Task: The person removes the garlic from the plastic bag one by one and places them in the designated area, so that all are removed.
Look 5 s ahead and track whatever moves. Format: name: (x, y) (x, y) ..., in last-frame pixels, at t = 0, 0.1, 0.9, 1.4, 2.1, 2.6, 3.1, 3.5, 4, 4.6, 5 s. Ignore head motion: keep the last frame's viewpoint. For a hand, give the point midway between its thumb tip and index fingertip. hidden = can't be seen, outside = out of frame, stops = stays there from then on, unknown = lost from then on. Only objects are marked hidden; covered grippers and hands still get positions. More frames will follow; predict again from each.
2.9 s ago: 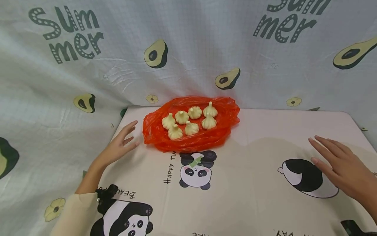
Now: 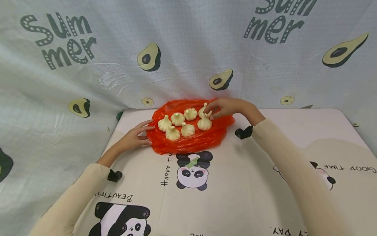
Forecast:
white garlic bulb: (204, 123) (204, 123) (204, 125) (204, 123) (211, 122) (226, 120) (239, 119) (245, 118) (253, 115) (258, 113) (257, 111)
right hand: (205, 117) (203, 117) (198, 123) (199, 122) (206, 121) (222, 120) (235, 118) (242, 118) (250, 114) (254, 111) (253, 108)

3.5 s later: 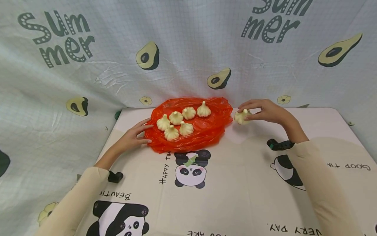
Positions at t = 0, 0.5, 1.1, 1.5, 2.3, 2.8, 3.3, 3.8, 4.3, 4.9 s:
white garlic bulb: (243, 117) (250, 114) (255, 112) (255, 110) (253, 112) (252, 113) (252, 114) (252, 110) stops
right hand: (239, 117) (247, 113) (251, 110) (251, 108) (249, 109) (249, 110) (249, 109) (246, 106) (239, 105) (226, 108)

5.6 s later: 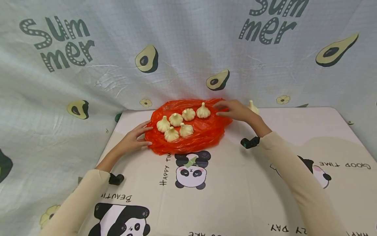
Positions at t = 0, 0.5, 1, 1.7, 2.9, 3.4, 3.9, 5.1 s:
white garlic bulb: (203, 111) (203, 111) (203, 111) (201, 114) (209, 115) (218, 115) (222, 116) (241, 113)
right hand: (213, 112) (208, 110) (203, 108) (197, 111) (203, 114) (212, 114) (217, 113) (237, 110)

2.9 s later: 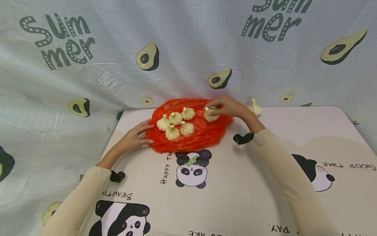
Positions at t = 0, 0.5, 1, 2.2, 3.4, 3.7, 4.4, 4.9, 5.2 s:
white garlic bulb: (211, 114) (219, 114) (224, 115) (243, 112) (263, 111) (266, 111) (271, 110) stops
right hand: (205, 112) (214, 112) (219, 112) (239, 109) (258, 108) (262, 107) (268, 106) stops

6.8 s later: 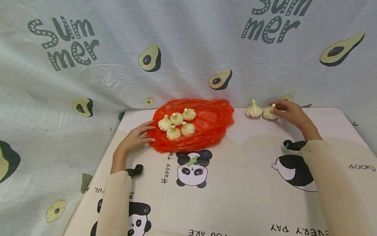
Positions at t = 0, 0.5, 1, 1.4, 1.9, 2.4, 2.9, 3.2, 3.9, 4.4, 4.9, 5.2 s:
right hand: (267, 108) (266, 107) (264, 97) (250, 99) (236, 105) (223, 113) (206, 117) (198, 118) (189, 112) stops

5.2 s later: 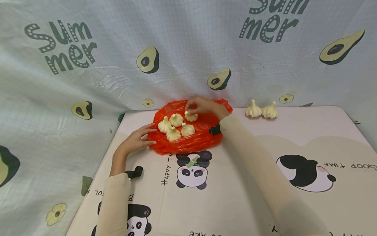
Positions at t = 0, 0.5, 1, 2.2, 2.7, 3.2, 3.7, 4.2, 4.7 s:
white garlic bulb: (191, 116) (189, 115) (191, 112) (214, 114) (223, 117) (231, 118) (239, 117) (249, 118) (258, 120)
right hand: (185, 114) (184, 111) (185, 106) (207, 111) (217, 114) (225, 115) (233, 114) (244, 114) (254, 116)

